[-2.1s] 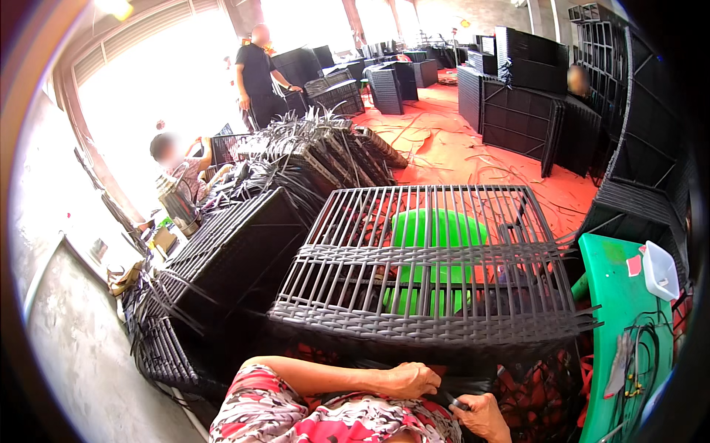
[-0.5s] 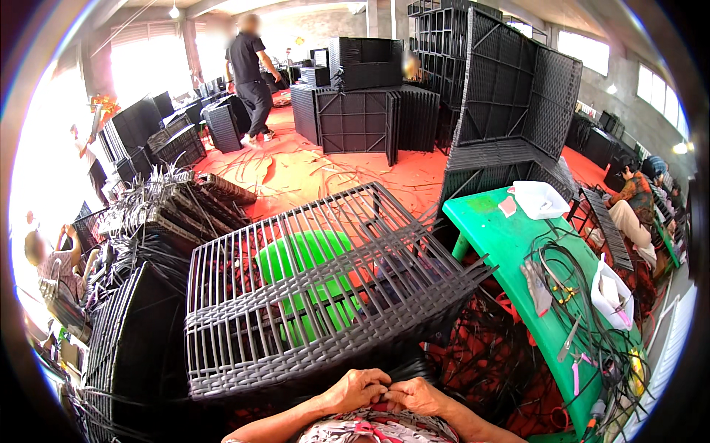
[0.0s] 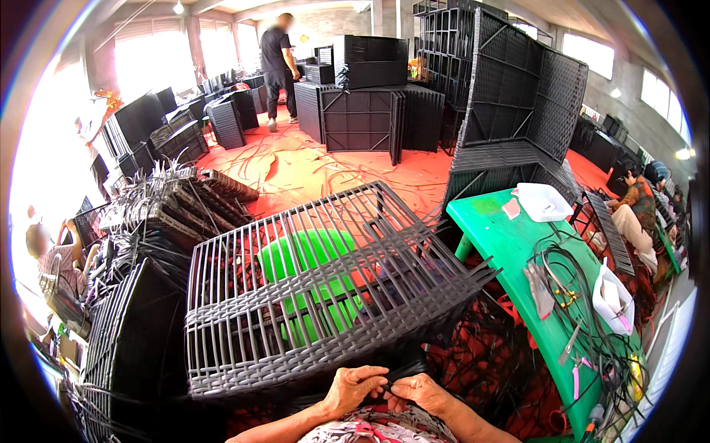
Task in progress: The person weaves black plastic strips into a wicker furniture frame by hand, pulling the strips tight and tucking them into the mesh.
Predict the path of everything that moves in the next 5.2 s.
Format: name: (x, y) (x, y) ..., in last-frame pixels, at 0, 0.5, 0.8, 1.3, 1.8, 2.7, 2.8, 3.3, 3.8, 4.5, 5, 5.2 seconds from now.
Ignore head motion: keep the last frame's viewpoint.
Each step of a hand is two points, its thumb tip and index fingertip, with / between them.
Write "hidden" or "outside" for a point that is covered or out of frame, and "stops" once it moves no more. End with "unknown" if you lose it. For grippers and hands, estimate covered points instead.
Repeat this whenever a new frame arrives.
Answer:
black plastic weaving strips: (388, 382) (390, 387) (385, 382) (384, 383) (383, 395) (411, 376) (418, 369) (471, 252) (450, 257) (440, 251) (424, 251) (427, 262)
left hand: (383, 380)/(387, 372) (384, 385)/(389, 379) (381, 380)/(382, 373) (382, 381)/(382, 371) (374, 401)/(369, 400) (412, 372)/(395, 389) (417, 364)/(402, 381) (429, 262)/(430, 256) (434, 261)/(429, 262) (435, 251)/(432, 253) (411, 248)/(407, 248) (410, 266)/(410, 262)
right hand: (393, 387)/(386, 399) (393, 390)/(387, 401) (389, 387)/(388, 389) (385, 391)/(392, 392) (388, 394)/(390, 400) (415, 378)/(416, 380) (424, 371)/(422, 370) (483, 256)/(489, 262) (466, 252)/(471, 252) (450, 245)/(451, 237) (433, 254)/(439, 261) (442, 262)/(447, 266)

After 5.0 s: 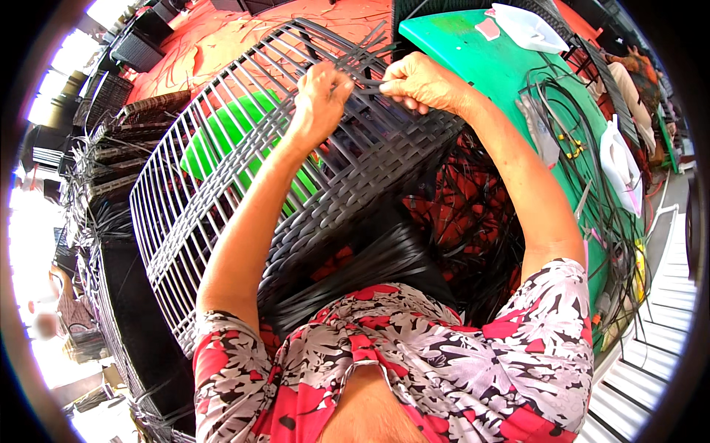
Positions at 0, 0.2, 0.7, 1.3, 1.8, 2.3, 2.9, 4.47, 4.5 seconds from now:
black plastic weaving strips: (368, 85) (378, 99) (382, 111) (378, 104) (382, 108) (370, 110) (349, 102) (354, 123) (352, 121)
left hand: (349, 85)/(344, 86) (355, 108)/(355, 103) (379, 118)/(377, 116) (376, 121)/(366, 110) (376, 118)/(369, 113) (363, 120)/(361, 114) (335, 95)/(333, 94) (348, 126)/(344, 125) (347, 124)/(343, 123)
right hand: (381, 87)/(392, 96) (400, 96)/(408, 100) (392, 110)/(398, 112) (389, 102)/(385, 102) (396, 105)/(392, 110) (378, 110)/(375, 109) (355, 105)/(355, 108) (364, 120)/(367, 117) (361, 117)/(364, 112)

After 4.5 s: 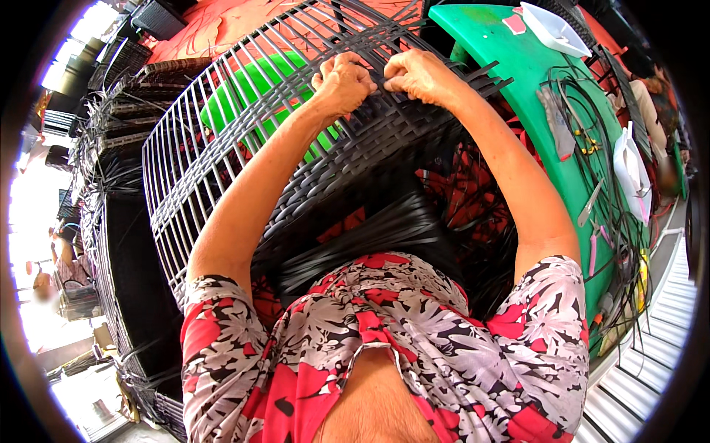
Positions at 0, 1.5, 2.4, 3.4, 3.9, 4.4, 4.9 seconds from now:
black plastic weaving strips: (380, 85) (357, 101) (323, 107) (326, 112) (327, 111) (340, 118) (336, 110)
left hand: (375, 88)/(371, 87) (350, 106)/(349, 104) (319, 96)/(319, 113) (318, 117)/(321, 93) (312, 112)/(315, 111) (331, 125)/(321, 115) (326, 107)/(311, 88)
right hand: (390, 82)/(393, 78) (363, 101)/(375, 98) (332, 107)/(327, 100) (331, 104)/(332, 102) (334, 106)/(333, 106) (349, 108)/(350, 110) (342, 105)/(351, 104)

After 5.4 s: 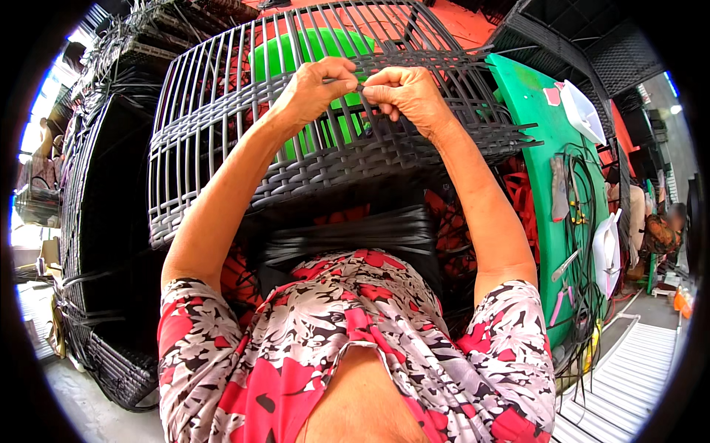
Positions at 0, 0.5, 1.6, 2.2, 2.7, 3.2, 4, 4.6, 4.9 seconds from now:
black plastic weaving strips: (359, 87) (363, 105) (356, 101) (332, 92) (330, 95) (353, 87) (333, 91) (317, 102) (322, 109)
left hand: (353, 83)/(353, 86) (340, 85)/(340, 89) (327, 92)/(324, 94) (327, 85)/(332, 96) (327, 89)/(327, 88) (332, 105)/(333, 100) (326, 86)/(322, 87) (313, 96)/(308, 96) (314, 110)/(313, 103)
right hand: (366, 92)/(365, 88) (385, 100)/(385, 95) (386, 112)/(387, 112) (336, 91)/(342, 92) (336, 96)/(332, 85) (360, 87)/(363, 91) (343, 83)/(339, 73) (319, 101)/(320, 104) (327, 109)/(333, 112)

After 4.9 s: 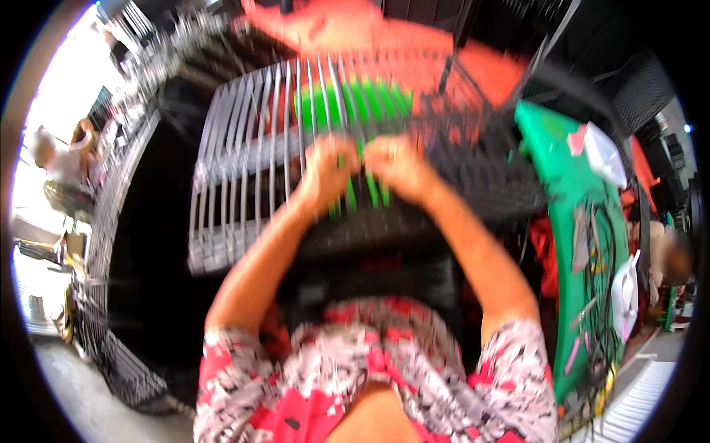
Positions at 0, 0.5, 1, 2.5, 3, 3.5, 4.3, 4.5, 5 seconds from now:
black plastic weaving strips: (362, 162) (353, 167) (354, 170) (351, 168) (354, 175) (339, 169) (325, 181) (325, 175) (299, 182)
left hand: (354, 162)/(353, 155) (351, 173)/(350, 170) (350, 179)/(354, 174) (331, 168)/(331, 160) (346, 184)/(344, 171) (331, 169)/(330, 164) (319, 188)/(320, 181) (307, 176)/(306, 174) (283, 196)/(285, 180)
right hand: (368, 163)/(372, 166) (356, 171)/(359, 166) (358, 171)/(358, 174) (364, 162)/(364, 162) (363, 172)/(362, 168) (345, 166)/(342, 159) (332, 179)/(330, 176) (323, 159)/(323, 147) (309, 173)/(310, 170)

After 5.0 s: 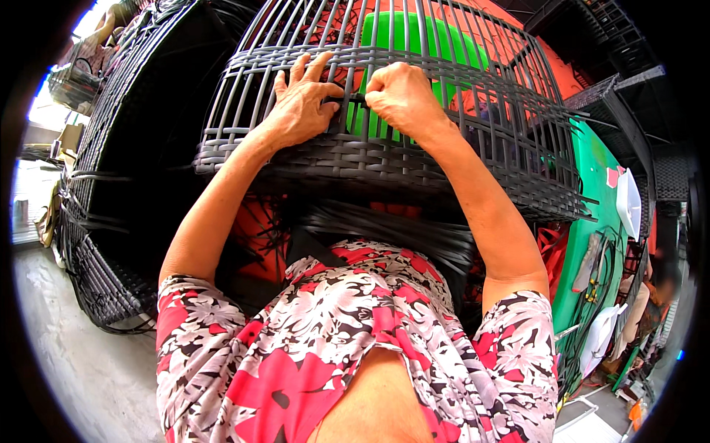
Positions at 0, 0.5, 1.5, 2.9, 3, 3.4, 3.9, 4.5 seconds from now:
black plastic weaving strips: (354, 99) (329, 77) (301, 76) (283, 76) (274, 74) (273, 93) (257, 87) (243, 89)
left hand: (330, 109)/(337, 93) (324, 79)/(321, 78) (293, 76)/(294, 69) (277, 85)/(278, 78) (269, 78)/(270, 71) (258, 104)/(263, 85) (250, 94)/(248, 92) (236, 98)/(225, 93)
right hand: (372, 93)/(372, 90) (342, 85)/(336, 78) (304, 78)/(301, 79) (291, 73)/(287, 68) (277, 77)/(272, 77) (283, 87)/(285, 89) (265, 82)/(268, 79) (241, 80)/(244, 81)

